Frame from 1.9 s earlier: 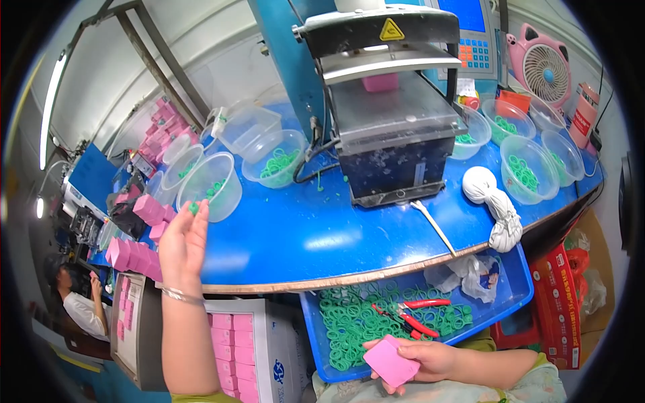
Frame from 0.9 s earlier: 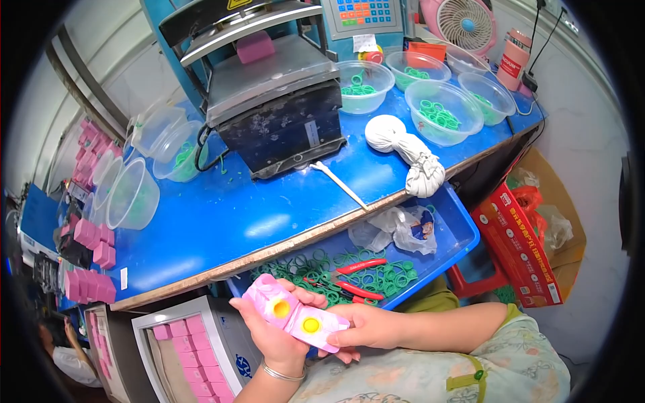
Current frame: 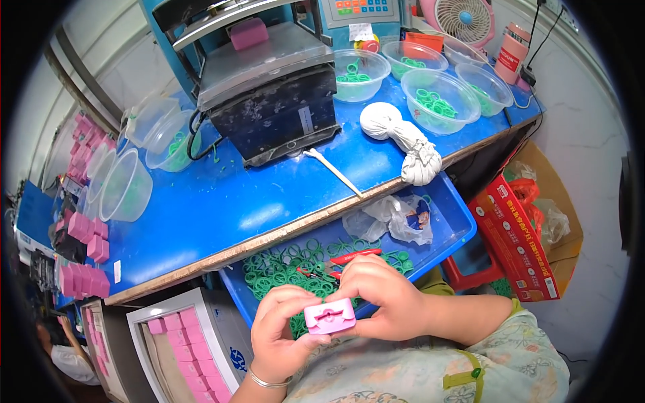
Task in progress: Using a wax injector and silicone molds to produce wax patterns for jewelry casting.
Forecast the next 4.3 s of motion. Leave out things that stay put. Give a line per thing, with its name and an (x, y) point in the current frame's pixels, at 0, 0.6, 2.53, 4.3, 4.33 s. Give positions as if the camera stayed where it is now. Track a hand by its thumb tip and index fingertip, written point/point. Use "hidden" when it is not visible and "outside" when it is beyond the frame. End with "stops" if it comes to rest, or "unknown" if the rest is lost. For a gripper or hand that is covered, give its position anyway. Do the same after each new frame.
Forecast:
pink silicone mold: (330, 316) (332, 325) (238, 220) (251, 34) (250, 32)
pink silicone mold: (248, 33) (248, 33) hidden (220, 201) (219, 201)
clear plastic plate: (262, 64) (262, 64) (292, 272) (263, 75) (262, 72)
left hand: (338, 344)/(313, 300) (334, 340)/(320, 312) (259, 251)/(220, 197) (240, 220)/(196, 183) (240, 220)/(196, 182)
right hand: (336, 333)/(331, 301) (335, 342)/(345, 314) (342, 316)/(301, 288) (323, 61)/(297, 79) (319, 54)/(297, 76)

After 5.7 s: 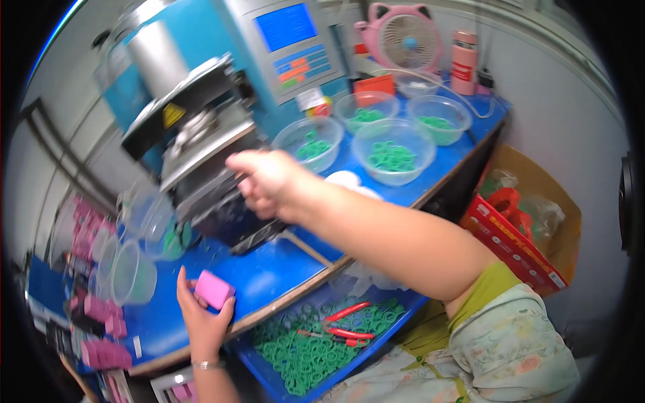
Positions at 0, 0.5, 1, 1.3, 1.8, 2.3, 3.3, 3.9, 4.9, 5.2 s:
pink silicone mold: (214, 289) (190, 395) (185, 388) (186, 389) (178, 391) stops
pink silicone mold: hidden (213, 375) (213, 375) (213, 375) (213, 375) (215, 376) (294, 371) (263, 380) (262, 367) (264, 378)
clear plastic plate: (217, 181) (227, 172) stops
pink and yellow mold insert: hidden hidden hidden hidden hidden hidden hidden (279, 375) (276, 280) (276, 281)
left hand: (229, 301)/(182, 270) (207, 396)/(174, 392) (199, 391)/(175, 390) (200, 389)/(177, 388) (228, 383)/(210, 377) (232, 379)/(207, 373) (333, 376)/(306, 350) (276, 385)/(262, 377) (258, 369)/(257, 361) (232, 373)/(260, 346)
right hand: (230, 158)/(239, 175) (270, 126)/(297, 157) (287, 120)/(308, 151) (297, 122)/(320, 154) (292, 121)/(310, 154) (313, 176)/(335, 219) (299, 384)/(310, 353) (288, 362)/(303, 377) (281, 284)/(284, 266) (299, 383)/(273, 364)

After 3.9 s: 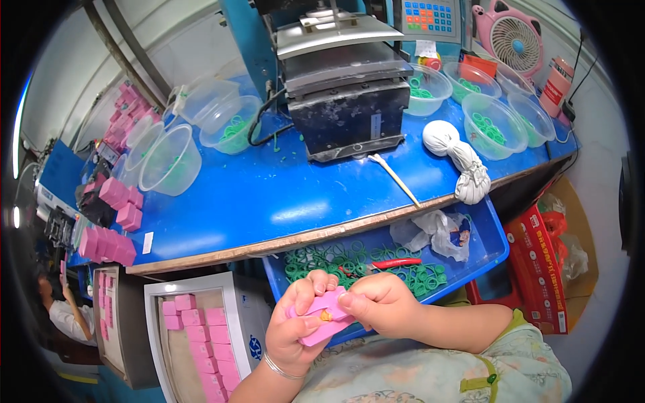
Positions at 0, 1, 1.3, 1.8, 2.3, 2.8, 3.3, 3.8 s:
pink silicone mold: (322, 316) (312, 300) (316, 314) (368, 295) (374, 293) (373, 296) (378, 294) (341, 307)
pink and yellow mold insert: (333, 313) (349, 205) (356, 204) stops
green wax ring: hidden hidden hidden hidden (361, 307) (356, 304) (350, 300) (323, 303)
left hand: (317, 325)/(300, 313) (292, 303)/(292, 293) (264, 302)/(303, 276) (374, 312)/(358, 269) (370, 326)/(322, 253) (353, 312)/(320, 251) (356, 355)/(338, 263) (277, 270)/(324, 253)
right hand: (342, 301)/(344, 323) (347, 213)/(358, 195) (332, 329)/(317, 300) (357, 311)/(373, 302) (370, 301)/(358, 293) (378, 313)/(356, 293) (398, 279)/(362, 281) (354, 307)/(352, 280)

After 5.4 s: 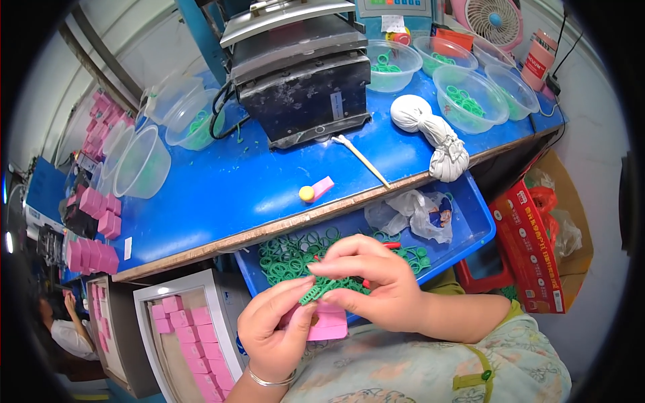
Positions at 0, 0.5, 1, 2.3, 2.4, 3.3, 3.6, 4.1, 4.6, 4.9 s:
pink silicone mold: (324, 322) (323, 322) (327, 310) (320, 338) (320, 340) (325, 343) (313, 347) (321, 343) stops
green wax ring: (316, 292) (316, 297) (324, 298) (318, 312) (318, 311) (322, 319) (322, 319) (318, 327) stops
left hand: (312, 305)/(306, 284) (316, 311)/(305, 298) (322, 311)/(318, 302) (309, 321)/(305, 296) (307, 321)/(305, 297) (300, 323)/(311, 310) (320, 330)/(308, 297) (336, 345)/(315, 303) stops
right hand: (328, 301)/(314, 277) (336, 285)/(343, 276) (330, 279)/(342, 280) (351, 319)/(337, 302) (349, 321)/(336, 306) (350, 328)/(337, 315) (344, 317)/(346, 305) (341, 322)/(342, 317) stops

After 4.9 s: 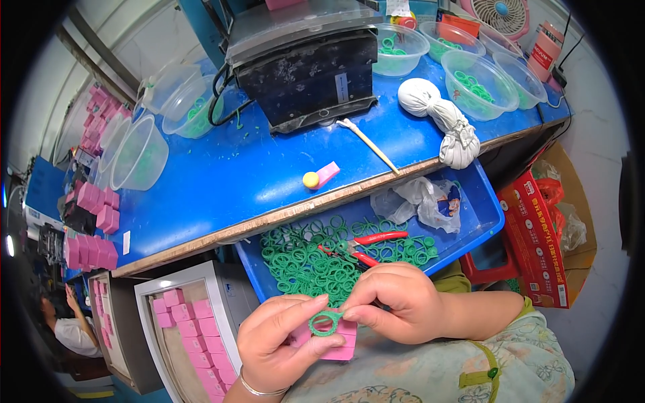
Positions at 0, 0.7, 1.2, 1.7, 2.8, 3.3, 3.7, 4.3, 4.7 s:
pink silicone mold: (329, 339) (330, 338) (332, 339) (333, 326) (329, 340) (333, 349) (332, 345) (340, 341) (342, 338)
green wax ring: (324, 323) (325, 325) (330, 313) (333, 315) stops
left hand: (343, 339)/(320, 299) (346, 340)/(324, 301) (325, 323)/(320, 294) (311, 315)/(320, 303) (310, 322)/(319, 308) (338, 336)/(326, 298) (334, 332)/(324, 298) (334, 327)/(333, 302) (332, 324)/(333, 301)
right hand: (348, 319)/(348, 313) (349, 322)/(349, 314) (353, 325)/(353, 309) (361, 323)/(355, 313) (361, 327)/(358, 317) (356, 328)/(364, 314) (355, 319)/(352, 303) (345, 316)/(349, 304) (348, 314)/(348, 303)

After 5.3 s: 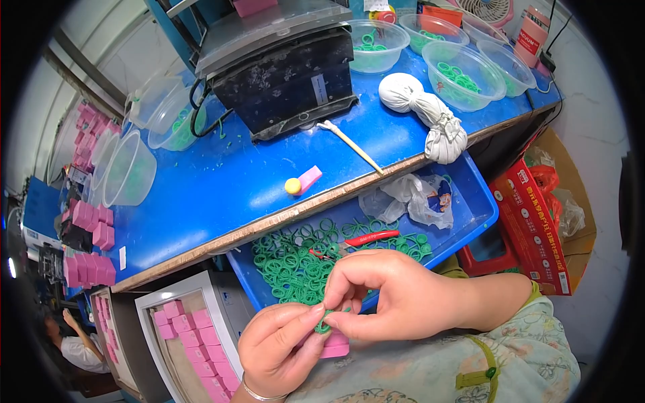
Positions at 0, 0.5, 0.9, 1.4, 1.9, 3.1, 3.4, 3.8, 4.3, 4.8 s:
pink silicone mold: (334, 345) (334, 345) (335, 345) (334, 345) (330, 341) (319, 355) (314, 358) (320, 347) (284, 298) (268, 295)
green wax ring: (322, 324) (324, 323) (324, 323) (324, 321) (323, 319) (310, 325) (307, 313) (305, 302) (387, 22) hidden
right hand: (334, 324)/(338, 309) (333, 323)/(338, 311) (334, 324)/(338, 309) (333, 325)/(338, 308) (335, 322)/(334, 307) (341, 319)/(337, 315) (340, 315)/(340, 312) (339, 314)/(339, 306) (403, 35)/(412, 38) (332, 349)/(314, 318)

